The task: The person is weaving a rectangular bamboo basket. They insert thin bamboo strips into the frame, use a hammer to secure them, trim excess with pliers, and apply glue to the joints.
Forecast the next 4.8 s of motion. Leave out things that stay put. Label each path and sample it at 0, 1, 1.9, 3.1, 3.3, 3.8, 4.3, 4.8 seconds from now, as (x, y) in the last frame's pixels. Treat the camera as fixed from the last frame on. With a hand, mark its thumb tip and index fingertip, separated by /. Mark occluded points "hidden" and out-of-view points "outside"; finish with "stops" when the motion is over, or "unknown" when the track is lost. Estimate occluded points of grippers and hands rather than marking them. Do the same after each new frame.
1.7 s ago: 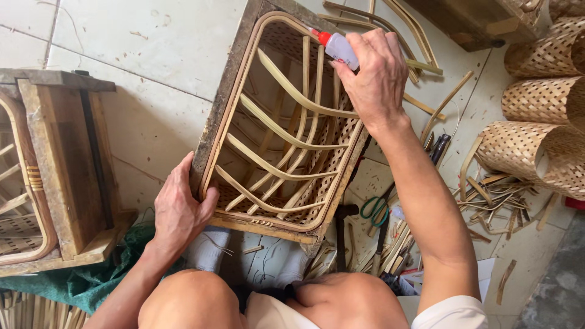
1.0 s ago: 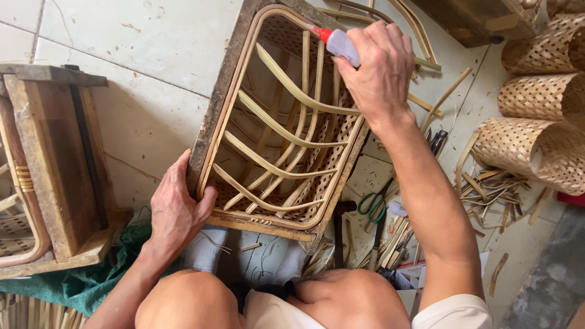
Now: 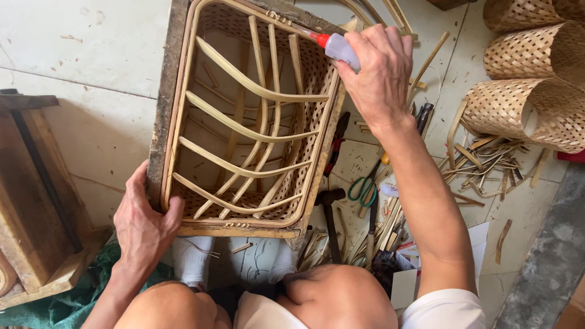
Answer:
small glue bottle with red nozzle: (339, 49) (372, 93) (338, 146) (327, 215) (331, 223) (335, 257) (352, 229) (347, 230)
left hand: (175, 196)/(146, 162) (172, 199)/(141, 163) (171, 196)/(144, 158) (191, 199)/(170, 160) (198, 196)/(179, 160) (212, 196)/(174, 154) (212, 231)/(174, 185) (210, 232)/(171, 187)
right hand: (338, 65)/(348, 37) (360, 103)/(374, 97) (342, 146)/(333, 151) (330, 213)/(323, 218) (334, 223)/(327, 228) (333, 260)/(329, 259) (352, 236)/(358, 219) (351, 237)/(354, 221)

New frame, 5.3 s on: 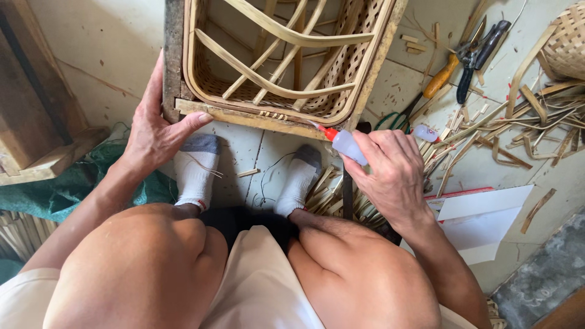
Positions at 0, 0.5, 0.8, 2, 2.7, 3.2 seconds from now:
small glue bottle with red nozzle: (346, 144) (332, 141) (319, 140) (306, 135) (262, 134) (230, 37)
left hand: (211, 118)/(165, 49) (216, 123)/(168, 52) (218, 123)/(170, 54) (216, 126)/(166, 62) (219, 123)/(174, 64) (206, 107)/(178, 67)
right hand: (350, 157)/(355, 133) (338, 153)/(339, 129) (324, 152)/(326, 128) (312, 145)/(311, 124) (263, 144)/(268, 126) (249, 30)/(223, 12)

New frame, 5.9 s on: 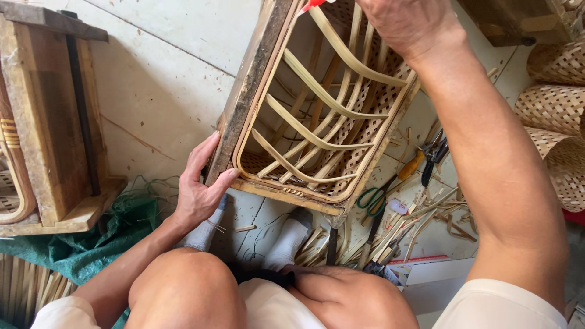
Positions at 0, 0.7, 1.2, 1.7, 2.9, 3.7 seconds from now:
small glue bottle with red nozzle: hidden hidden hidden outside (420, 26) (454, 58)

